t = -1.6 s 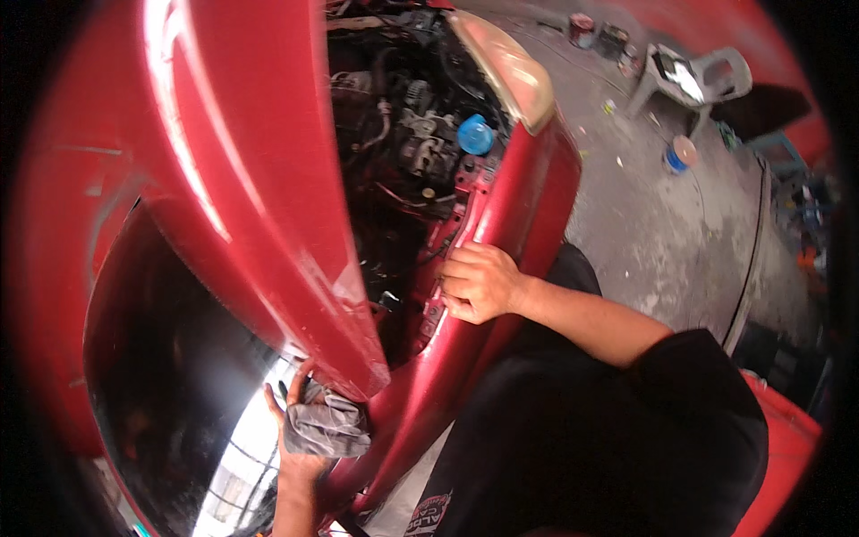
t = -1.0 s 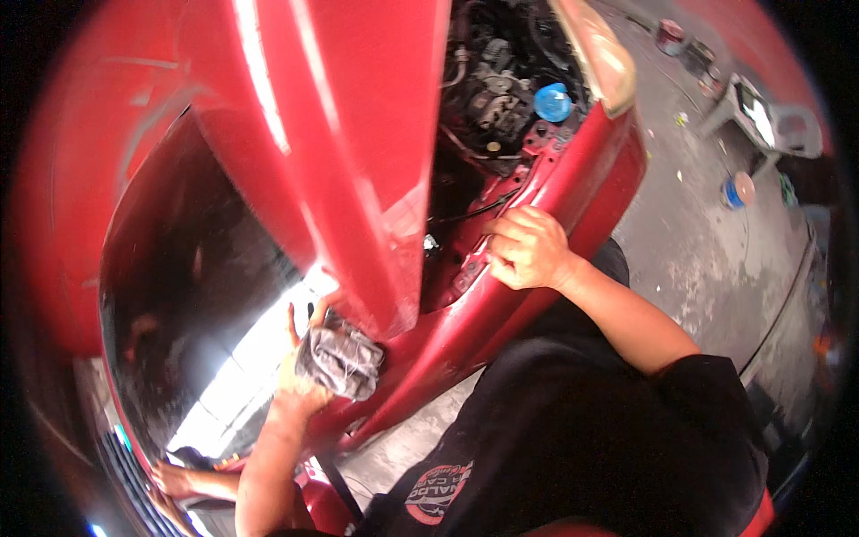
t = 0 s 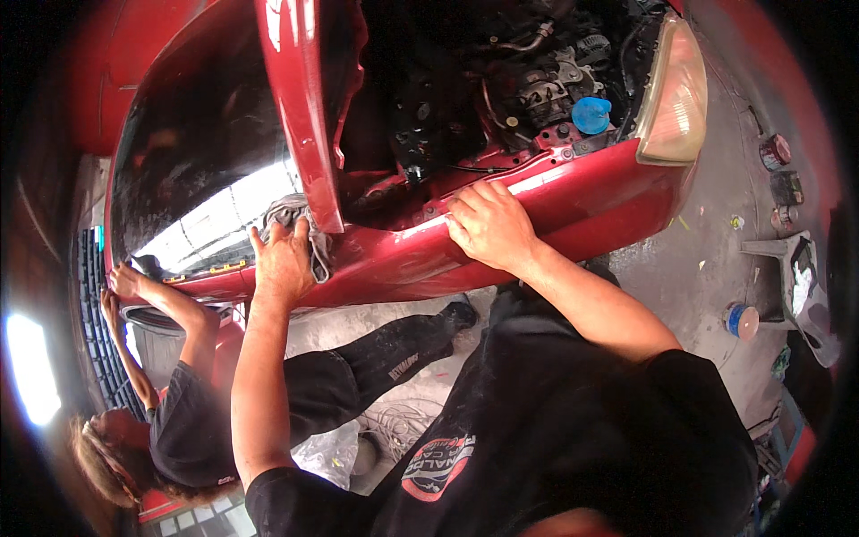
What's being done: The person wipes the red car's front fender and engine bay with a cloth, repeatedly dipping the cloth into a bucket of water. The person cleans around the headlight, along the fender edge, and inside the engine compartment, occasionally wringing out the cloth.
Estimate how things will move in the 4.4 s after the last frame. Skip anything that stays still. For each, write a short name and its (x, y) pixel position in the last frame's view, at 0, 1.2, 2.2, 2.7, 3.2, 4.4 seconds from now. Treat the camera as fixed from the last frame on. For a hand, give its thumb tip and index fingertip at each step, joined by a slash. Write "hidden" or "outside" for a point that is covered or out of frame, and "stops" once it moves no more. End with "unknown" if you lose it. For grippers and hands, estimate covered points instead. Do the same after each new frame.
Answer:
grey cloth rag: (298, 226) (320, 232) (156, 242) (249, 223) (258, 219) (414, 261)
left hand: (302, 255)/(299, 221) (320, 250)/(303, 223) (163, 275)/(137, 255) (301, 235)/(302, 212) (319, 219)/(316, 216) (428, 258)/(395, 234)
right hand: (455, 223)/(460, 210) (452, 222)/(462, 212) (465, 217)/(465, 203) (470, 214)/(467, 199) (479, 220)/(477, 201) (426, 265)/(449, 204)

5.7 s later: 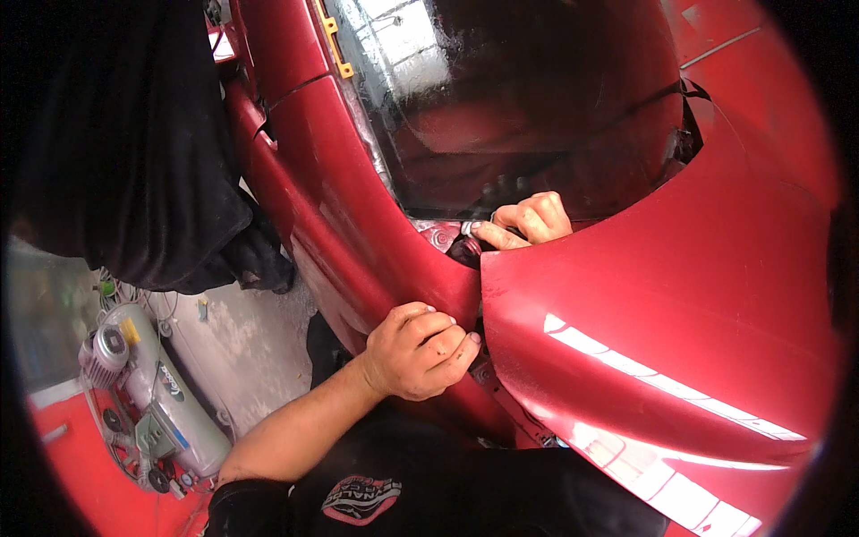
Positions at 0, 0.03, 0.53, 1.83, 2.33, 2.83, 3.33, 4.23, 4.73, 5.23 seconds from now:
grey cloth rag: (472, 227) (473, 226) (472, 225) (480, 224) (498, 225) (483, 226) (480, 226) (475, 225) (489, 227) (501, 225)
right hand: (494, 250)/(477, 226) (492, 248)/(476, 225) (488, 243)/(475, 225) (498, 248)/(487, 230) (504, 247)/(501, 234) (494, 250)/(486, 228) (484, 244)/(480, 225) (479, 245)/(468, 225) (498, 254)/(484, 226) (502, 258)/(493, 230)

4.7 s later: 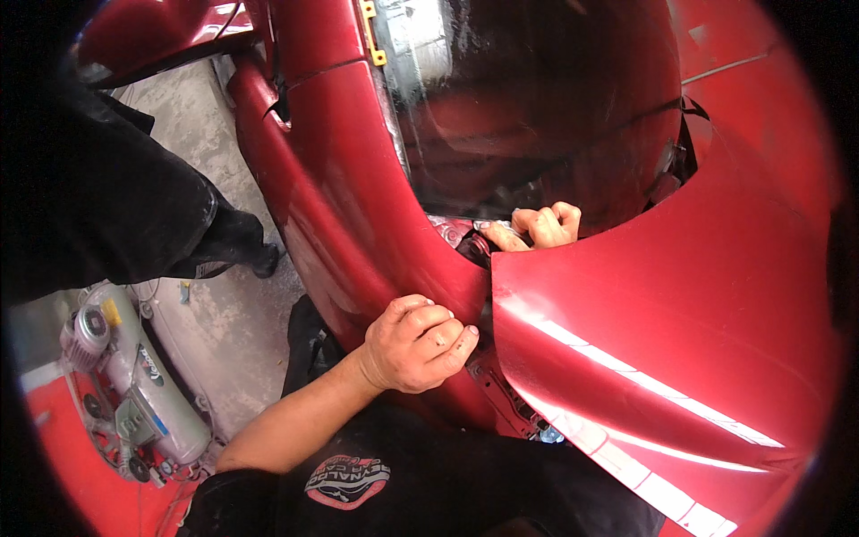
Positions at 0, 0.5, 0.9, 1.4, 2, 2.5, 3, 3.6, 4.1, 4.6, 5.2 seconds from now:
grey cloth rag: (494, 226) (506, 225) (498, 225) (537, 331) (571, 465) (432, 286) (406, 239) (327, 176) (323, 171) (328, 198) (305, 173)
left hand: (460, 344)/(472, 335) (453, 342)/(472, 329) (449, 337)/(471, 323) (455, 336)/(470, 324) (535, 476)/(572, 468) unknown
right hand: (500, 252)/(490, 225) (504, 256)/(498, 229) (503, 246)/(495, 231) (563, 274)/(576, 252) (563, 474)/(572, 454) (527, 394)/(537, 387) (516, 383)/(520, 382) (500, 372)/(497, 372) (497, 370)/(494, 371) (497, 369)/(494, 368) (489, 369)/(486, 371)

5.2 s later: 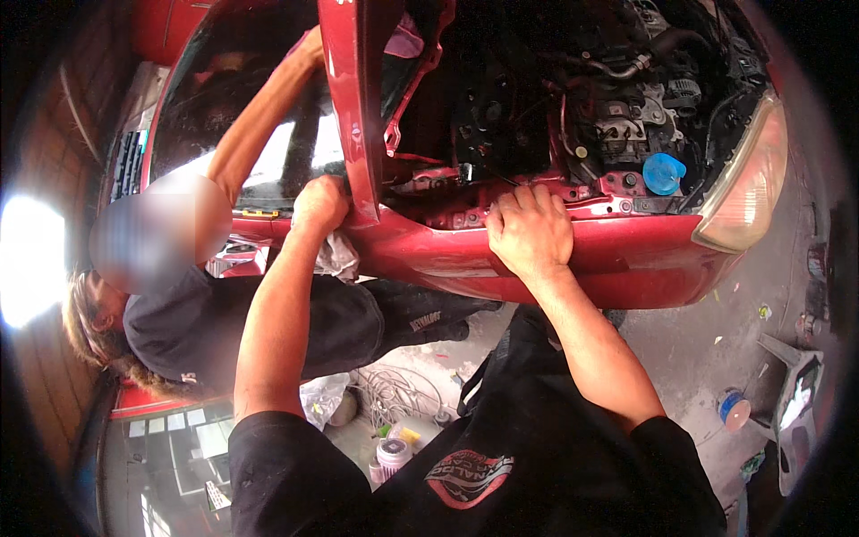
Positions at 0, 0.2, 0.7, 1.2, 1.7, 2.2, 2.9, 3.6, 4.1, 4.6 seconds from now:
grey cloth rag: (338, 252) (341, 251) (343, 249) (338, 246) (327, 281) (422, 403) (640, 88) (517, 151) (446, 158) (438, 159)
left hand: (343, 193)/(342, 189) (339, 191)/(336, 187) (350, 197)/(346, 190) (353, 208)/(349, 201) (284, 259)/(278, 246) (387, 396)/(378, 376) (512, 172)/(494, 167) (492, 200)/(482, 193) stops
right hand: (500, 209)/(512, 211) (500, 207)/(511, 209) (501, 210)/(514, 204) (507, 204)/(517, 199) (510, 198)/(521, 193) (496, 206)/(508, 203) (655, 60)/(635, 48) (454, 106)/(448, 82) (462, 176)/(424, 175) (458, 174)/(430, 173)

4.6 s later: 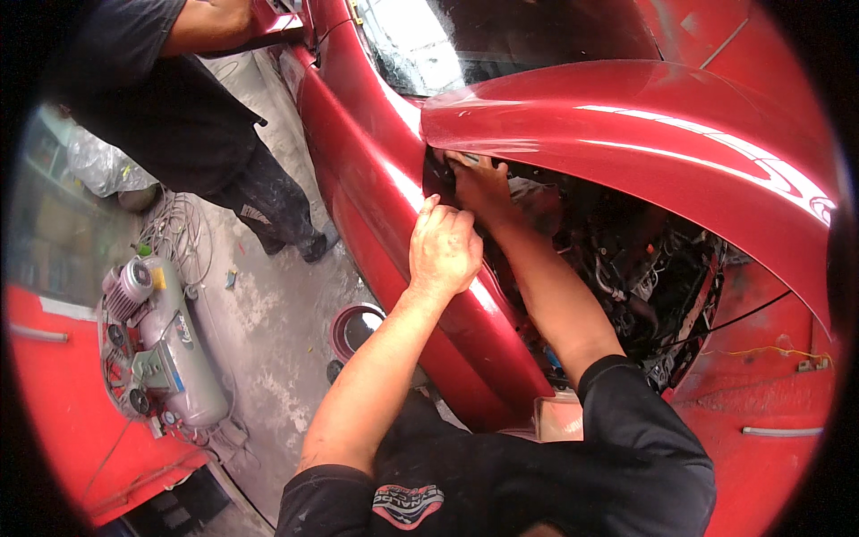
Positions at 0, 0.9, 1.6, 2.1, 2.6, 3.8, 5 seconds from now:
grey cloth rag: (467, 160) hidden hidden hidden hidden (579, 329) (449, 217)
left hand: (470, 231)/(471, 216) (471, 235)/(470, 221) (467, 237)/(468, 223) (463, 232)/(460, 227) (464, 229)/(462, 224) (546, 269)/(535, 264) (424, 171)/(413, 161)
right hand: (462, 184)/(450, 156) (453, 167)/(451, 148) (440, 170)/(440, 158) (436, 167)/(436, 151) (528, 184)/(542, 173) (616, 368)/(627, 365) (481, 270)/(474, 252)

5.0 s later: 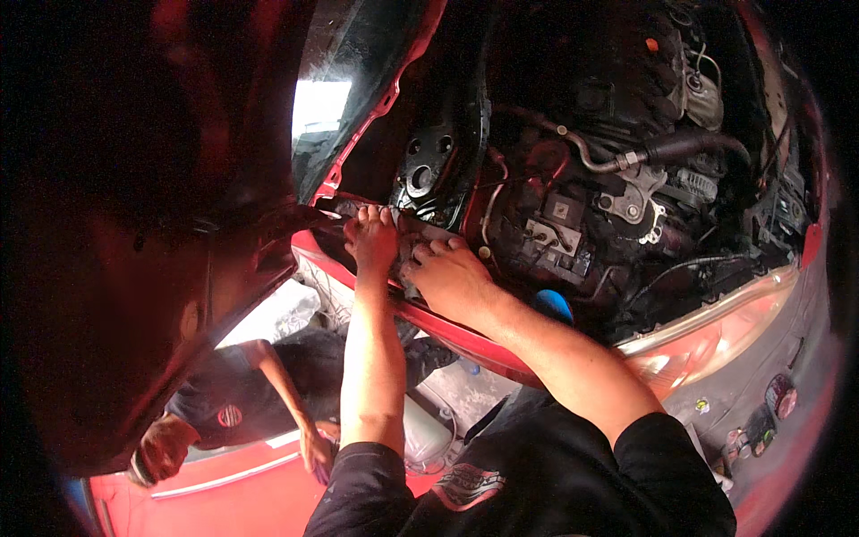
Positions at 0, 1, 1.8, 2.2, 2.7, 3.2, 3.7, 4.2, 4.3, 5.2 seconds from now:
grey cloth rag: (409, 242) (404, 243) (403, 240) (408, 234) (406, 233) (399, 236) (401, 239) (407, 235) (405, 237) (465, 252)
left hand: (385, 215)/(377, 212) (382, 220)/(368, 211) (368, 218)/(363, 222) (368, 210)/(361, 218) (361, 204)/(359, 212) (381, 222)/(377, 221) (377, 219)/(380, 216) (376, 212)/(381, 206) (376, 209)/(382, 210) (417, 253)/(406, 236)
right hand: (425, 284)/(416, 270) (419, 288)/(411, 275) (416, 285)/(412, 273) (413, 283)/(414, 275) (413, 274)/(411, 263) (410, 275)/(408, 263) (414, 266)/(404, 244) (419, 272)/(405, 245) (416, 271)/(400, 245) (452, 192)/(448, 165)

